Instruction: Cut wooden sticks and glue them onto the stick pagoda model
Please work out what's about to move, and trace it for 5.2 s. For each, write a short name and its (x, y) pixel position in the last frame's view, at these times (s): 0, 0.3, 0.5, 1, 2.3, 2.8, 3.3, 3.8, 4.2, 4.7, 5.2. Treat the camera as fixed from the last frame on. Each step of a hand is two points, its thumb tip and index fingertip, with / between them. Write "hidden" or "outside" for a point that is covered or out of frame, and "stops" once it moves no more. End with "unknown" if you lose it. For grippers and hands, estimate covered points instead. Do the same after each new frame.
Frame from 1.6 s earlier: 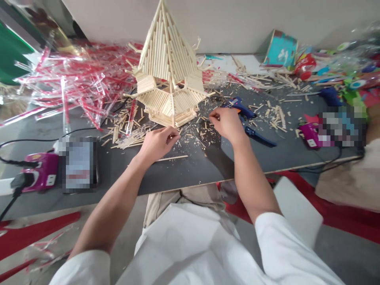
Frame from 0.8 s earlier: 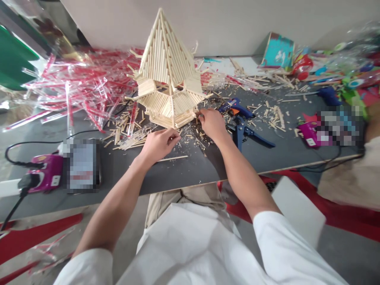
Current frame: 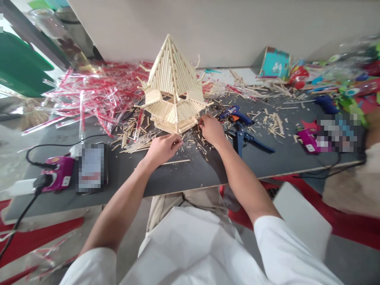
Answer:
blue cutting pliers: (243, 138) (243, 138) (243, 138) (243, 138) (243, 138) (243, 138) (242, 141) (246, 144) (195, 150) (192, 150) (190, 150)
short wooden stick piece: hidden (201, 126) (198, 130) (189, 144) hidden hidden hidden (183, 136) (183, 136) (181, 135) (180, 136)
left hand: (181, 143)/(180, 143) (181, 143)/(181, 142) (183, 142)/(186, 133) (187, 146)/(190, 146) (179, 141)/(183, 143) (181, 141)/(183, 144) (183, 140)/(186, 142) (184, 138)/(186, 146) (185, 137)/(184, 147) (185, 138)/(182, 149) (182, 139)/(179, 151)
right hand: (203, 125)/(199, 124) (203, 127)/(202, 124) (201, 131)/(203, 128) (187, 146)/(193, 144) (191, 137)/(191, 132) (205, 139)/(204, 133) (232, 152)/(254, 137) (244, 154)/(245, 155) (200, 162)/(198, 165) (197, 162)/(195, 159) (195, 162)/(194, 159)

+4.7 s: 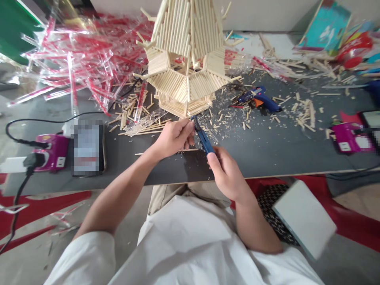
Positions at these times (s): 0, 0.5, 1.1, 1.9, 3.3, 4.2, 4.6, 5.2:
blue cutting pliers: (204, 139) (201, 139) (200, 140) (201, 139) (198, 136) (198, 135) (197, 135) (230, 133)
left hand: (197, 123)/(191, 136) (192, 124)/(187, 138) (190, 127)/(185, 139) (190, 126)/(187, 138) (190, 126)/(188, 129) (190, 125)/(188, 129) (190, 125)/(186, 132) (192, 129)/(188, 137)
right hand: (208, 154)/(205, 150) (206, 154)/(203, 150) (205, 155)/(201, 156) (203, 150)/(205, 161) (204, 147)/(205, 159) (203, 148)/(204, 157) (203, 149)/(204, 159) (229, 144)/(233, 144)

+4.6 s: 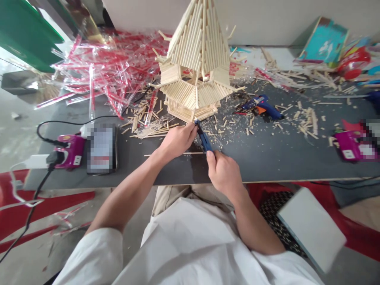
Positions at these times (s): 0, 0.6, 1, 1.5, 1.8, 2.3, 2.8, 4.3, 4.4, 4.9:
blue cutting pliers: (204, 139) (235, 139) (254, 139) (250, 141) (257, 139) stops
short wooden stick piece: hidden hidden hidden (198, 122) (202, 125) (204, 128) (224, 121) (256, 38) (254, 39) (251, 44)
left hand: (197, 129)/(193, 136) (199, 133)/(195, 141) (198, 131)/(198, 136) (199, 124)/(201, 135) (202, 127)/(201, 138) (204, 132)/(203, 141) (204, 133)/(204, 139) (205, 140)/(205, 142) stops
right hand: (209, 153)/(210, 162) (234, 149)/(238, 149) (249, 150)/(268, 140) (241, 143)/(244, 133) (206, 131)/(204, 127) (205, 133)/(204, 128) (222, 125)/(224, 121) (247, 43)/(256, 39) (247, 42)/(253, 40) (246, 43)/(249, 45)

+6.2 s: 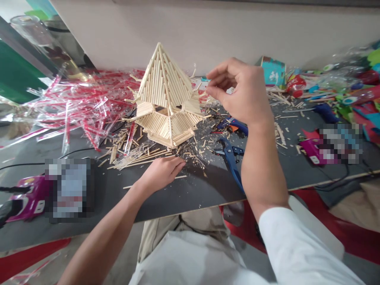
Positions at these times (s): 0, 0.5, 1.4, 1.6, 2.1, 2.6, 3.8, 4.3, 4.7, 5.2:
short wooden stick piece: hidden hidden (187, 160) (187, 162) (190, 165) (191, 165) (189, 165) (188, 167) (189, 168) (192, 161)
left hand: (184, 165)/(185, 166) (180, 161)/(184, 158) (185, 164)/(186, 161) (184, 164)/(187, 163) (186, 165)/(186, 166) (189, 168)/(189, 166) (187, 166)/(186, 165) (185, 168)/(185, 169) (185, 170)/(184, 171) (141, 144)/(143, 143)
right hand: (197, 92)/(207, 82) (210, 89)/(213, 80) (187, 164)/(189, 161) (188, 164)/(189, 159) (192, 165)/(191, 164) (192, 164)/(192, 164) (191, 165)/(190, 164) (189, 168)/(190, 166) (189, 169)/(190, 168) (193, 163)/(194, 162)

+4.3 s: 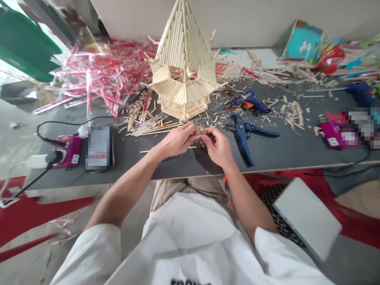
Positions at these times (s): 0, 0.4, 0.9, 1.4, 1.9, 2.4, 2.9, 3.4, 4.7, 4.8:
short wooden stick piece: (200, 135) (202, 135) (204, 131) (203, 131) (204, 130) (200, 130) (191, 135) (191, 137) hidden hidden
short wooden stick piece: hidden hidden hidden hidden hidden (189, 133) (189, 134) (189, 137) (161, 113) (161, 115)
left hand: (198, 136)/(197, 138) (198, 137)/(196, 139) (158, 109)/(159, 108) (142, 108)/(142, 102) (142, 103)/(141, 102) (188, 137)/(186, 131) (189, 137)/(184, 126) (190, 140)/(181, 128) (160, 117)/(162, 112) (160, 117)/(161, 115)
right hand: (201, 135)/(202, 136) (202, 135)/(202, 136) (206, 133)/(206, 133) (205, 134)/(207, 133) (205, 133)/(205, 128) (201, 132)/(200, 129) (191, 135)/(193, 139) (192, 137)/(190, 142) (193, 136)/(188, 135) (190, 132)/(185, 132)

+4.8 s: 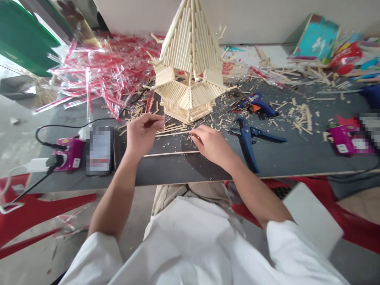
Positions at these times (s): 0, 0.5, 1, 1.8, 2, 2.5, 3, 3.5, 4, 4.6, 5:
long wooden stick: (171, 154) (171, 154) (190, 142) (217, 118) (200, 125) (199, 132) (201, 118) (191, 123) (196, 122) (206, 133) (229, 148)
left hand: (162, 122)/(163, 120) (157, 118)/(157, 115) (175, 142)/(177, 142) (186, 144)/(187, 141) (187, 146)/(188, 138) (184, 146)/(186, 130) (185, 145)/(188, 135) (184, 146)/(186, 139) (188, 146)/(188, 142) (185, 149)/(188, 138) (186, 144)/(196, 137)
right hand: (193, 137)/(188, 136) (190, 147)/(188, 145) (208, 141)/(207, 142) (198, 148)/(198, 147) (187, 144)/(187, 144) (187, 146)/(187, 145) (188, 142)/(189, 144) (186, 144)/(187, 145) (188, 146)/(189, 147) (186, 148)/(188, 145) (189, 146)/(195, 141)

